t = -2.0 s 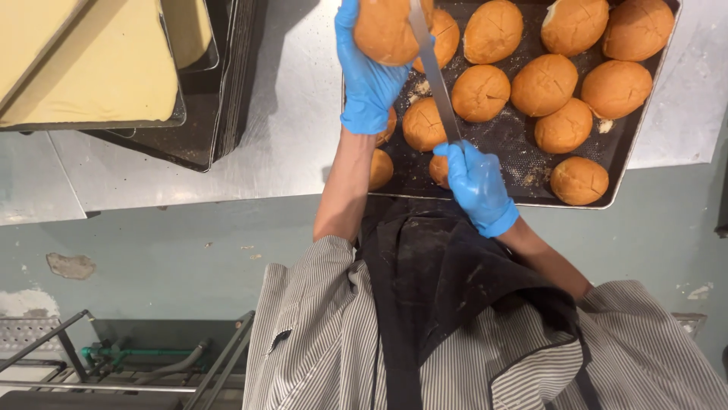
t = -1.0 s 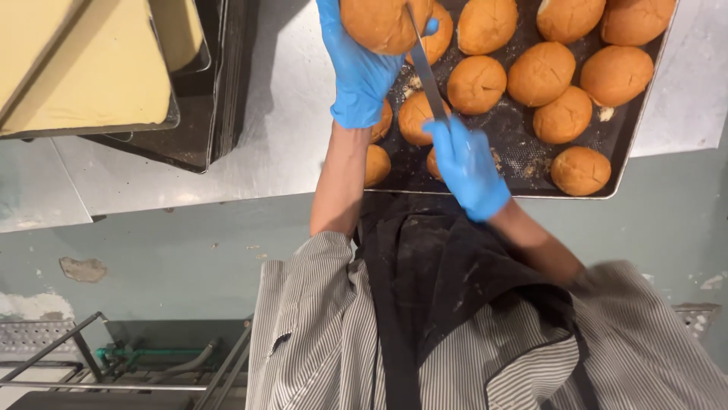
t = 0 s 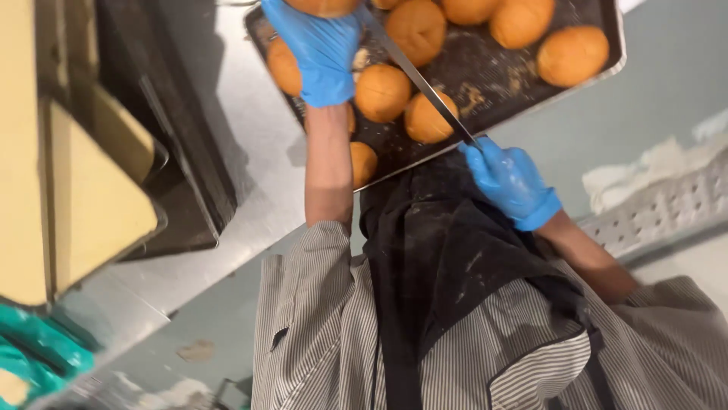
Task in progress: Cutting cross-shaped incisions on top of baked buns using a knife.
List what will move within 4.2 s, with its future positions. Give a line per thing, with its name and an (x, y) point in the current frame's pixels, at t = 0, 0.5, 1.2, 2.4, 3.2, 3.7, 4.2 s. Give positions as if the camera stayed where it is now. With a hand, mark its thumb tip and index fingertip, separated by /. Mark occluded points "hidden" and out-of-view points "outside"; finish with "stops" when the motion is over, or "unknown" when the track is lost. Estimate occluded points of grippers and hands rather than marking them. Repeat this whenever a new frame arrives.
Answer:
long serrated knife: (419, 80) (647, 122) (617, 87) (461, 53) (465, 88) (468, 106) (441, 72)
golden baked bun: (323, 3) (543, 106) (553, 142) stops
golden baked bun: (522, 18) (522, 18) (540, 67) (425, 65) (404, 67) (337, 59) (391, 72)
left hand: outside (504, 95)/(489, 77) (536, 68)/(503, 57) (391, 55)/(412, 18) (356, 57)/(382, 14) (293, 66)/(316, 23) (345, 64)/(372, 22)
right hand: (471, 157)/(471, 149) (634, 188)/(618, 185) (620, 147)/(609, 142) (490, 124)/(490, 81) (456, 130)/(450, 86) (540, 172)/(528, 143) (467, 118)/(464, 74)

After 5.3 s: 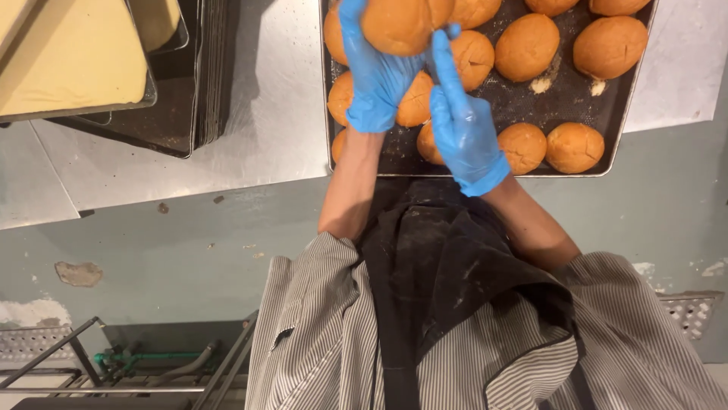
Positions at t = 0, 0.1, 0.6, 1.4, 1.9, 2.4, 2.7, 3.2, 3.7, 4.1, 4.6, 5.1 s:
long serrated knife: (428, 50) (427, 51) (416, 77) (474, 42) (440, 35) (421, 46) (424, 14) (419, 63) (460, 71) (620, 166) (633, 128) (573, 98)
golden baked bun: (405, 17) (393, 11) (384, 14) (372, 14) (406, 23) (393, 6) (399, 7) (385, 5) outside (553, 56) (574, 85) (604, 119)
golden baked bun: (339, 147) (339, 147) (339, 147) (339, 147) (339, 147) (339, 147) (339, 147) (339, 147) (339, 147) (339, 147) (339, 147) (380, 143)
left hand: (353, 1)/outside outside outside outside (359, 4)/outside outside outside outside outside (496, 25)/(509, 21) (568, 76)/(542, 57) (354, 139)/(329, 123)
right hand: (435, 105)/(445, 53) (438, 120)/(446, 69) (437, 139)/(441, 90) (482, 128)/(497, 84) (448, 97)/(462, 42) (439, 115)/(447, 65) (433, 98)/(444, 44) (436, 126)/(444, 78) (474, 162)/(487, 118) (590, 252)/(614, 221) (613, 215)/(638, 181) (579, 158)/(591, 121)

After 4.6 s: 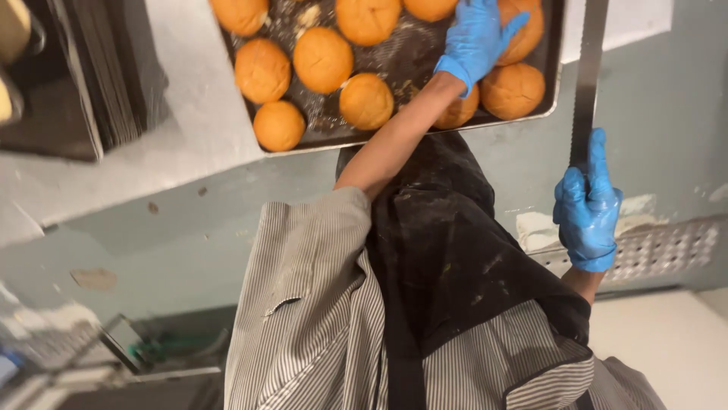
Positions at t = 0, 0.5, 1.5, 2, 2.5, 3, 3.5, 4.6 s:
long serrated knife: (588, 74) (515, 45) (365, 63) (345, 55) (335, 56) (324, 58) (388, 24) (311, 29)
golden baked bun: (518, 27) (540, 62) stops
golden baked bun: (279, 125) (289, 115) (287, 80) (243, 50) (217, 60) (144, 52) (172, 34) (188, 43)
left hand: (525, 17)/outside (299, 112)/(270, 97) (297, 19)/outside outside (254, 9)/outside outside outside outside
right hand: (567, 176)/(595, 135) (527, 115)/(536, 70) (371, 125)/(385, 78) (372, 126)/(372, 77) (350, 99)/(339, 55) (368, 129)/(353, 86) (416, 111)/(418, 60) (347, 110)/(335, 56)

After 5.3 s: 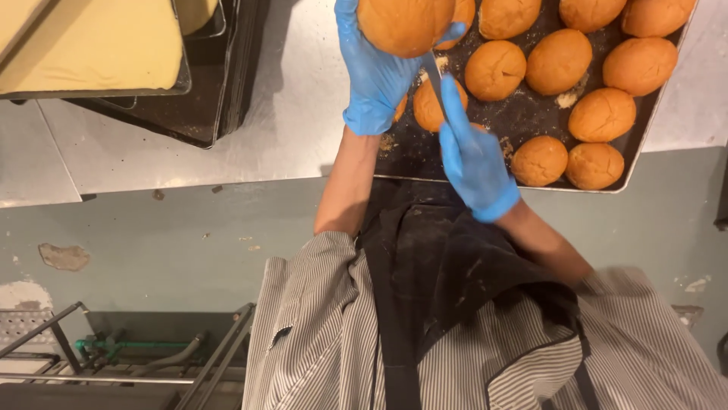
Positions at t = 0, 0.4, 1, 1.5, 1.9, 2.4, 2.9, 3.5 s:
long serrated knife: (432, 71) (436, 100) (463, 49) (451, 53) (441, 42) (431, 40) (407, 82) (590, 165)
golden baked bun: (404, 19) (412, 21) (422, 24) (414, 22) (405, 23) (397, 18) (341, 26) (417, 143)
right hand: (446, 133)/(450, 82) (484, 176)/(483, 143) (461, 107)/(480, 58) (457, 122)/(472, 76) (451, 111)/(461, 56) (443, 110)/(451, 58) (443, 157)/(445, 115) (577, 221)/(596, 201)

